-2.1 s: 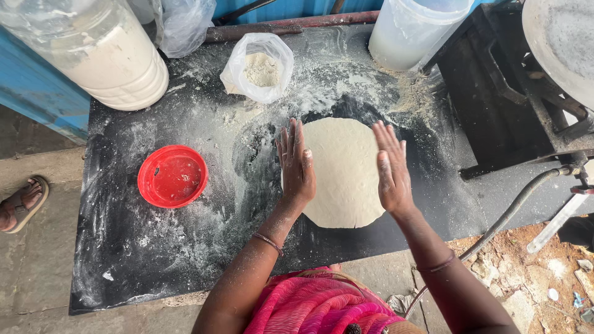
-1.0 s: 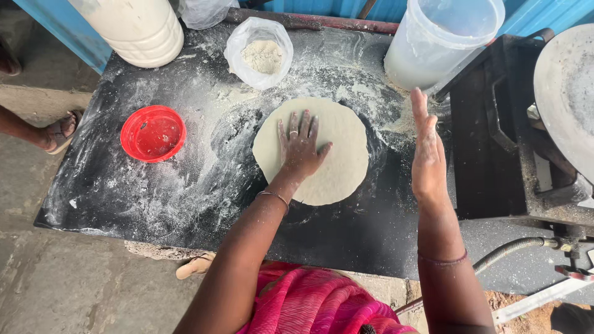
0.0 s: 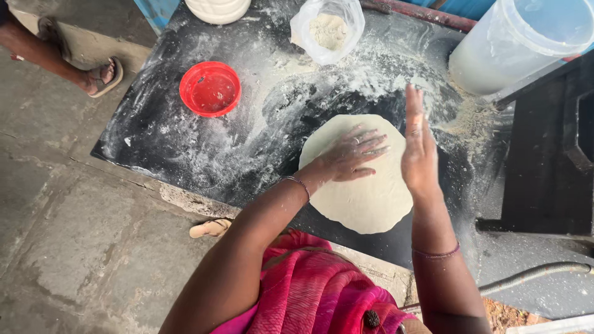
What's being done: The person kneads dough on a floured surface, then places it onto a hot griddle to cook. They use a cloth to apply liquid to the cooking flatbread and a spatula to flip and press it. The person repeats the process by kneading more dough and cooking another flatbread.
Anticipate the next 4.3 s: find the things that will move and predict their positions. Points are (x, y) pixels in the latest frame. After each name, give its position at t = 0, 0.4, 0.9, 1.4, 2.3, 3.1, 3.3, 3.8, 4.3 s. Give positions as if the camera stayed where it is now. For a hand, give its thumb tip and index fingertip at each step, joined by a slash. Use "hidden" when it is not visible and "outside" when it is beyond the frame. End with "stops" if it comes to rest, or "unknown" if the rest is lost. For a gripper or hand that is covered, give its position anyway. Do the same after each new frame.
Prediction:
round flatbread dough: (358, 173) (367, 179) (364, 176) (355, 168) (355, 168) (377, 181) (386, 209) (391, 218) (384, 212)
left hand: (376, 174)/(389, 146) (327, 165)/(317, 137) (327, 163)/(318, 134) (304, 137)/(299, 110) (277, 117)/(284, 101) (387, 186)/(399, 159) (397, 214)/(412, 186) (401, 219)/(414, 189) (429, 249)/(439, 218)
right hand: (418, 123)/(410, 95) (332, 150)/(332, 126) (330, 155)/(330, 128) (366, 67)/(391, 45) (321, 136)/(343, 113) (407, 290)/(397, 281) (399, 287)/(388, 268) (421, 299)/(403, 271) (448, 276)/(431, 234)

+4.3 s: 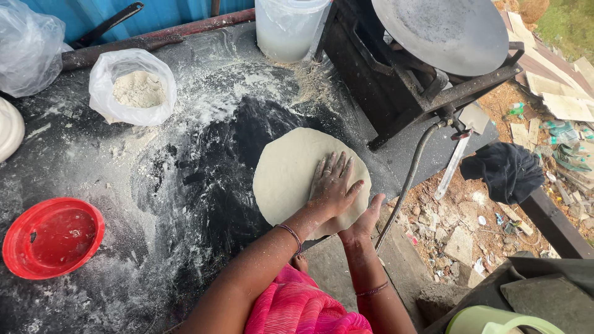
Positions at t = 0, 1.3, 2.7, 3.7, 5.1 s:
round flatbread dough: (312, 183) (329, 132) (465, 21) stops
clear plastic water tub: (291, 24) (291, 24) (291, 24) (291, 24) outside
left hand: (361, 183)/(349, 156) (271, 156)/(265, 132) (304, 155)/(307, 159) (304, 141)/(306, 135) (320, 45)/(303, 23)
right hand: (386, 192)/(353, 173) (370, 112)/(343, 102) outside outside (306, 50)/(298, 52)

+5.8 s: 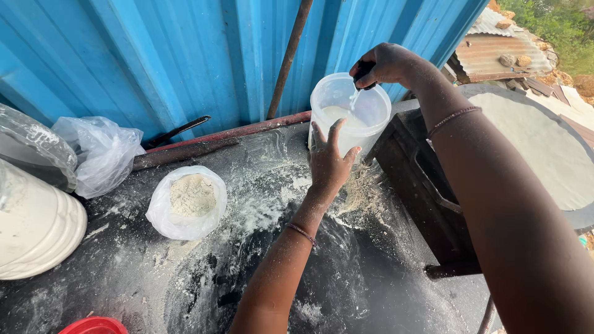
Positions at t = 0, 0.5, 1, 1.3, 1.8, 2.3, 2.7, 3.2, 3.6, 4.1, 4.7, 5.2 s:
small dark cloth: (364, 73) (435, 69) (525, 63) (465, 115) (447, 134) (515, 191) (483, 100) (485, 118) (493, 172) (538, 127) (504, 102) (504, 115)
left hand: (360, 149)/(342, 118) (356, 162)/(341, 139) (389, 169)/(378, 143) (460, 147)/(457, 109) (479, 142)/(466, 116) (524, 129)/(500, 130) (503, 127)/(488, 131) (507, 133)/(495, 140) (528, 138)/(516, 142) (525, 138)/(514, 142) (500, 139)/(494, 143) (518, 157)/(508, 160)
right hand: (358, 88)/(352, 73) (349, 121)/(340, 112) (510, 65)/(509, 42) (470, 128)/(457, 111) (459, 147)/(448, 128) (540, 193)/(517, 190) (486, 110)/(477, 94) (491, 127)/(475, 113) (511, 180)/(494, 175) (543, 132)/(527, 118) (508, 107)/(494, 94) (508, 133)/(495, 109)

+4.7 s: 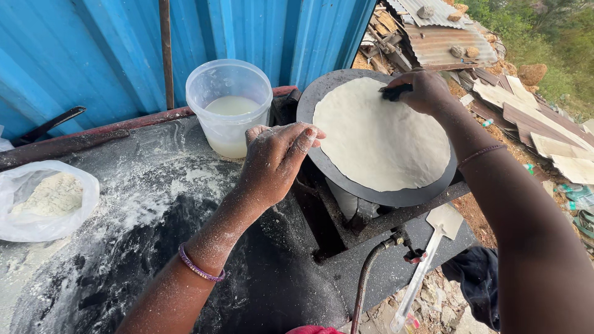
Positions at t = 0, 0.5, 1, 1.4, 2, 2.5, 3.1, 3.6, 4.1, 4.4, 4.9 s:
small dark cloth: (394, 92) (387, 105) (409, 159) (418, 112) (438, 174) (387, 89) (316, 24) (265, 67) (214, 111) stops
long metal spatula: (426, 262) (426, 262) (426, 262) (426, 262) (426, 262) (426, 262) (426, 262) (426, 262) (420, 264) (456, 269) (546, 258)
left hand: (309, 133)/(322, 136) (317, 151)/(329, 154) (297, 167)/(312, 168) (302, 176)/(315, 175) (379, 147)/(362, 149) (346, 151)/(335, 152) (253, 151)/(264, 151) (219, 207)/(234, 201) (239, 229)/(254, 225) (261, 227)/(276, 225) (254, 178)/(269, 171)
right hand: (402, 97)/(389, 84) (394, 123)/(381, 99) (426, 163)/(412, 158) (431, 121)/(419, 106) (458, 172)/(437, 162) (396, 84)/(389, 72) (329, 17)/(326, 9) (485, 156)/(481, 130) (389, 291)/(412, 284) (442, 317)/(453, 301) outside/(592, 314)

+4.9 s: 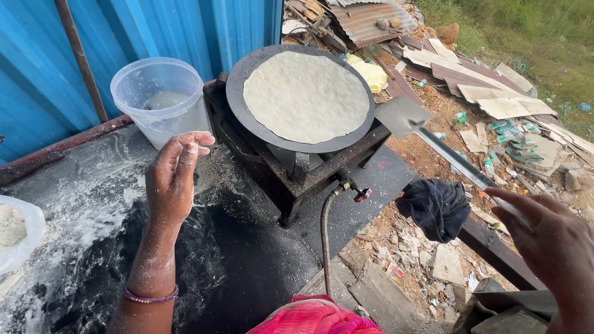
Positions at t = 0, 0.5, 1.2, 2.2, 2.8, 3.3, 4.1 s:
long metal spatula: (452, 157) (448, 150) (431, 187) (426, 167) (332, 72) (313, 64) (285, 33)
left hand: (191, 145)/(205, 138) (194, 152)/(209, 145) (194, 159)/(209, 153) (203, 158)/(218, 152) (226, 175)/(242, 168) (214, 180)/(230, 173) (205, 177)/(220, 168)
right hand: (495, 213)/(493, 191) (504, 198)/(498, 177) (436, 231)/(439, 219) (415, 216)/(426, 200) (369, 107)/(360, 91) (357, 84)/(344, 73) (323, 54)/(314, 46)

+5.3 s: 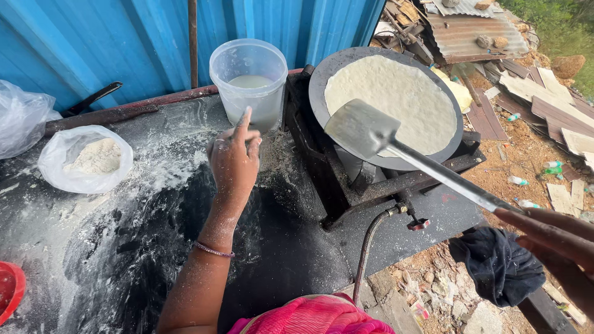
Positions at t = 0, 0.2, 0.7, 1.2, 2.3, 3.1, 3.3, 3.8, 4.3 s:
round flatbread dough: (391, 106) (391, 106) (391, 106) (391, 106) (391, 106) (399, 106) (393, 99) (474, 27) (391, 107)
long metal spatula: (429, 167) (474, 169) (534, 209) (525, 198) (466, 199) (451, 146) (448, 136) (469, 67) (529, 135)
left hand: (262, 135)/(261, 137) (246, 155)/(233, 142) (245, 166)/(239, 152) (259, 165)/(257, 154) (271, 145)/(272, 134) (392, 90)/(382, 87) (395, 85)/(384, 84) (371, 24)/(369, 13) (366, 74)/(363, 64)
right hand: (495, 246)/(474, 217) (528, 254)/(504, 222) (589, 287)/(564, 253) (592, 299)/(568, 262) (537, 280)/(524, 246) (462, 165)/(458, 160) (457, 151)/(459, 144) (502, 125)/(507, 109) (525, 213)/(559, 187)

